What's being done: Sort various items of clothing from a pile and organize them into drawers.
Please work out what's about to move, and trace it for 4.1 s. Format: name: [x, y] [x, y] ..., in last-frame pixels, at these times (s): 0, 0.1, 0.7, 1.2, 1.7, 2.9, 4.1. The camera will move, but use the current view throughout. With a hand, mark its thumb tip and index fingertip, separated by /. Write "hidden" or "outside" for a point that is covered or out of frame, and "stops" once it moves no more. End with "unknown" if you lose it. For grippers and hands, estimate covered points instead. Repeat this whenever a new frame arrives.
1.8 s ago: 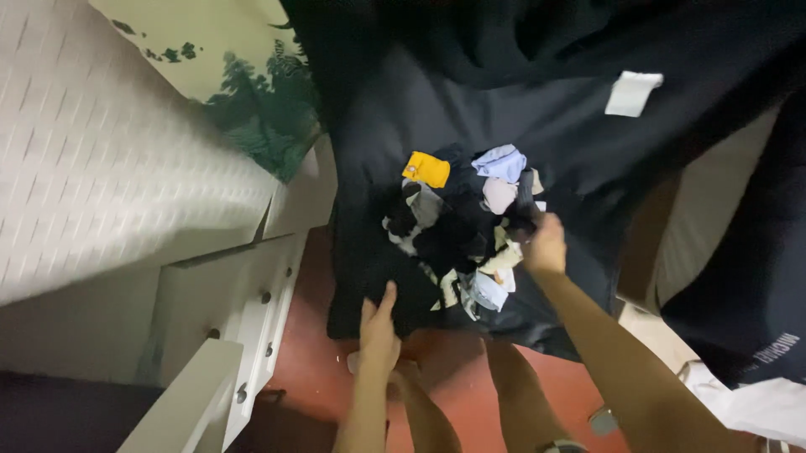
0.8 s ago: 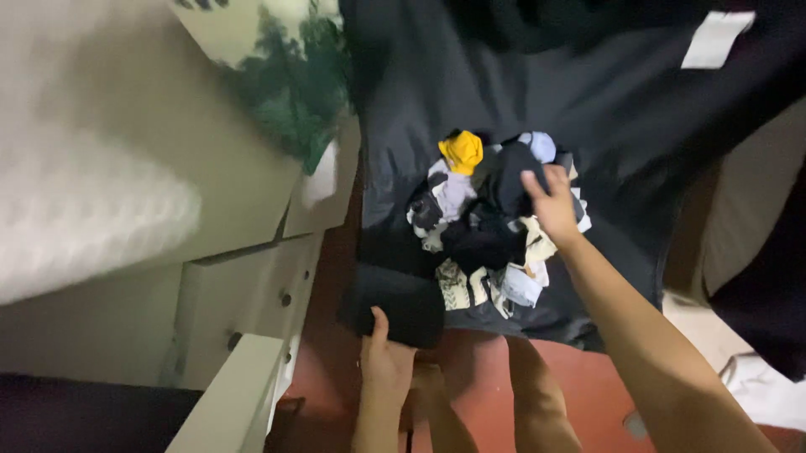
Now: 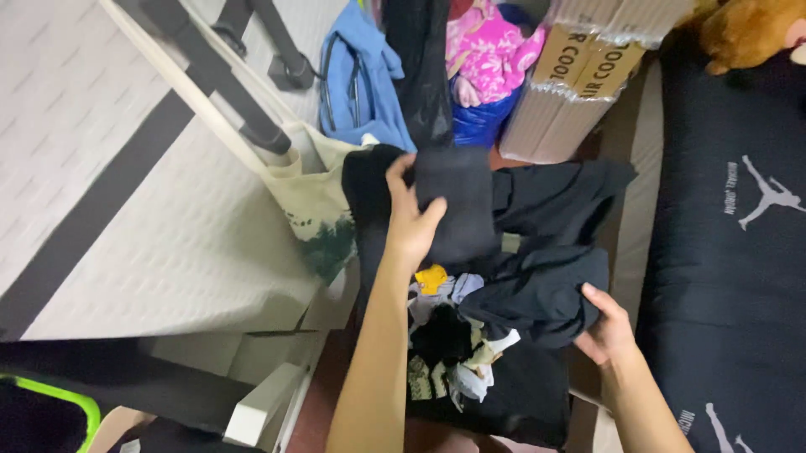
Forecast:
folded black garment: [455, 201] [474, 173] [485, 209] stops
black underwear: [539, 296] [558, 287] [590, 279] [550, 299] [501, 351] [356, 278] [312, 268]
left hand: [441, 193]/[417, 157] [455, 164]/[430, 124] [558, 344]/[545, 268] [433, 314]/[434, 298] [488, 386]/[484, 333] outside [271, 401]/[258, 375]
right hand: [589, 284]/[562, 274] [609, 277]/[574, 267] [651, 280]/[590, 254] [641, 280]/[627, 251] [541, 339]/[528, 286] [403, 150]/[367, 63] unknown

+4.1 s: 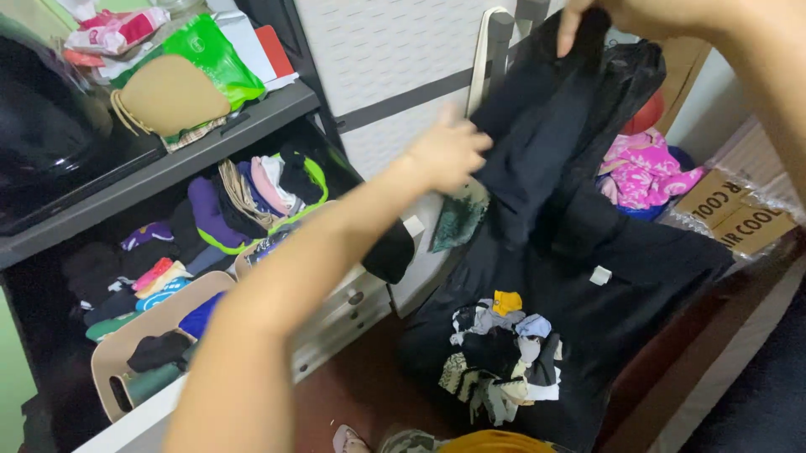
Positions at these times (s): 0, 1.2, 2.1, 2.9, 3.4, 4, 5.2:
black underwear: [535, 126] [307, 194] [361, 179] [357, 217] [372, 260] [366, 263] [322, 179]
left hand: [470, 180]/[467, 171] [131, 210]/[105, 195] [235, 190]/[242, 162] [256, 197]/[243, 176] [321, 324]/[329, 326] [306, 248]/[305, 242] [231, 193]/[226, 172]
right hand: [571, 6]/[564, 41] [390, 69]/[374, 78] [435, 111]/[418, 89] [411, 145]/[383, 142] [445, 272]/[459, 258] [407, 207]/[398, 196] [383, 103]/[370, 83]

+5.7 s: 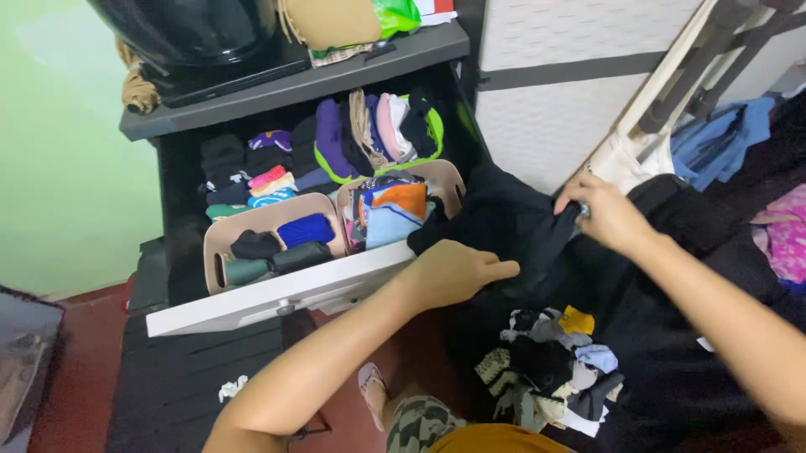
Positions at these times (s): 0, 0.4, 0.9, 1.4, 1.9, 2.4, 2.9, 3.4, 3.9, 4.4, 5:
black underwear: [504, 226] [510, 222] [535, 197] [567, 173] [523, 146] [416, 196] [416, 199] [410, 201] [420, 248] stops
black socks with gray patches: [542, 365] [542, 365] [542, 365] [542, 365] [542, 365] [542, 365] hidden hidden hidden hidden [586, 330]
left hand: [481, 279]/[513, 271] [496, 263]/[520, 257] [534, 177]/[542, 160] [550, 113]/[549, 118] [444, 94]/[435, 76] [411, 165]/[423, 174] [402, 163]/[418, 170] [395, 183]/[393, 147] [405, 187]/[428, 173] [611, 295]/[615, 286] [548, 336]/[548, 333]
right hand: [583, 224]/[559, 209] [572, 206]/[529, 221] [577, 197]/[560, 178] [679, 39]/[577, 105] [520, 130]/[515, 116] [410, 215]/[379, 192] [381, 214]/[356, 190] [378, 208]/[385, 211] [454, 208]/[455, 194] [633, 357]/[639, 343] [595, 349]/[609, 362]

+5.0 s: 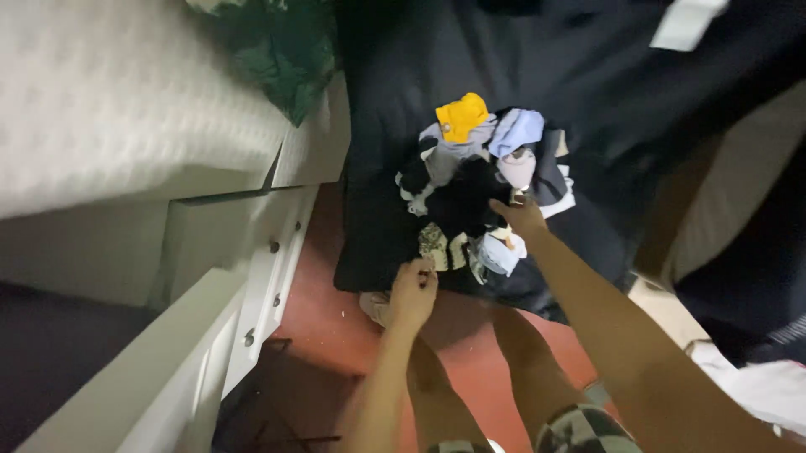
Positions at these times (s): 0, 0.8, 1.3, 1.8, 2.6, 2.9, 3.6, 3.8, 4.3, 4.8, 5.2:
black socks with gray patches: [469, 199] [481, 246] hidden hidden hidden outside hidden hidden hidden hidden hidden
gray sports bra with black lines: [549, 170] [549, 170] [549, 170] [549, 170] [549, 170] [549, 170] [549, 170] [549, 170] [549, 170] [530, 204] [535, 205]
left hand: [433, 274]/[430, 265] [493, 267]/[461, 234] unknown
right hand: [493, 204]/[516, 196] [506, 291]/[493, 245] [489, 386]/[448, 282] unknown

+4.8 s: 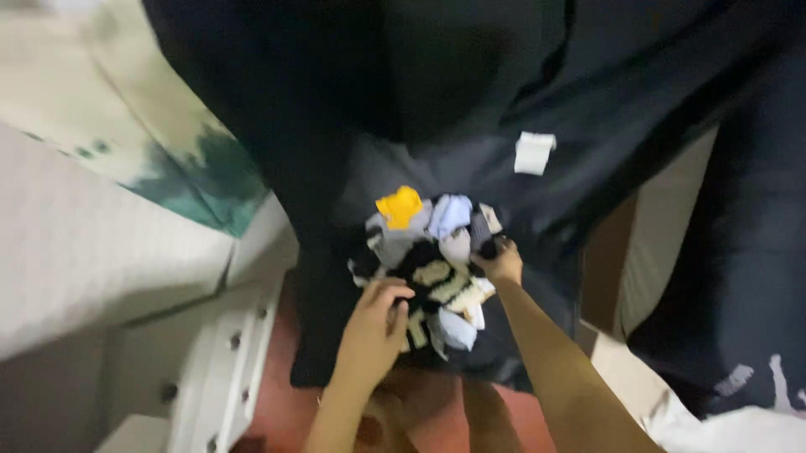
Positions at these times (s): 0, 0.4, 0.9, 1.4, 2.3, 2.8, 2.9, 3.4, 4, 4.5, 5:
gray sports bra with black lines: [485, 233] [467, 243] outside outside outside outside outside outside outside stops
left hand: [405, 306]/[406, 294] [436, 303]/[400, 268] outside unknown
right hand: [471, 257]/[498, 240] [483, 297]/[502, 294] outside/[697, 431] unknown

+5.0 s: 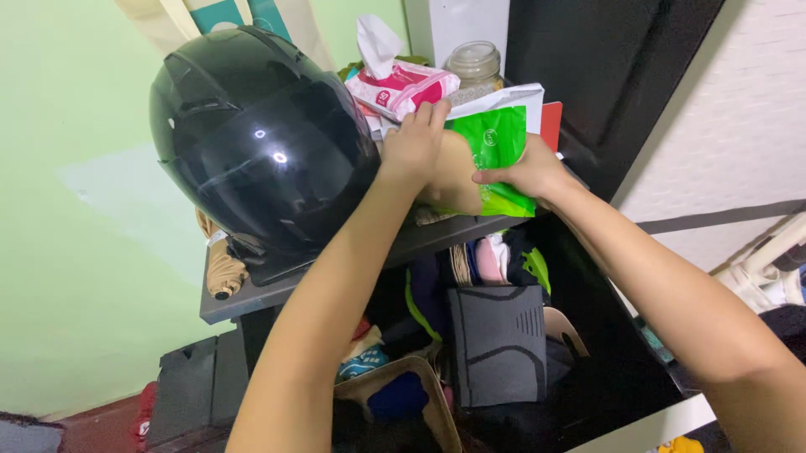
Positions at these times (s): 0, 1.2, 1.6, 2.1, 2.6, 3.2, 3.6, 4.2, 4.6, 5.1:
green packet with beige bra pads: [479, 164] [569, 270] [549, 228] [519, 246] [512, 228] [541, 220] hidden hidden hidden hidden
white paper envelope: [504, 103] [504, 103] [504, 103] [504, 103] [504, 103] [504, 103] [504, 103] [504, 103] [474, 128] [480, 115]
left hand: [433, 196]/[444, 103] [543, 268]/[540, 211] [533, 239]/[527, 212] [513, 253]/[498, 232] [512, 252]/[492, 227] [521, 246]/[486, 227] [487, 245]/[461, 227] [517, 264]/[515, 249] [446, 127]/[443, 100] [435, 113]/[437, 89]
right hand: [478, 181]/[483, 153] [563, 305]/[589, 258] [553, 259]/[572, 235] [543, 260]/[537, 227] [519, 229]/[509, 206] [492, 211]/[492, 205] [492, 213]/[485, 203] [506, 191]/[501, 193] [472, 138]/[474, 93] [493, 122]/[496, 89]

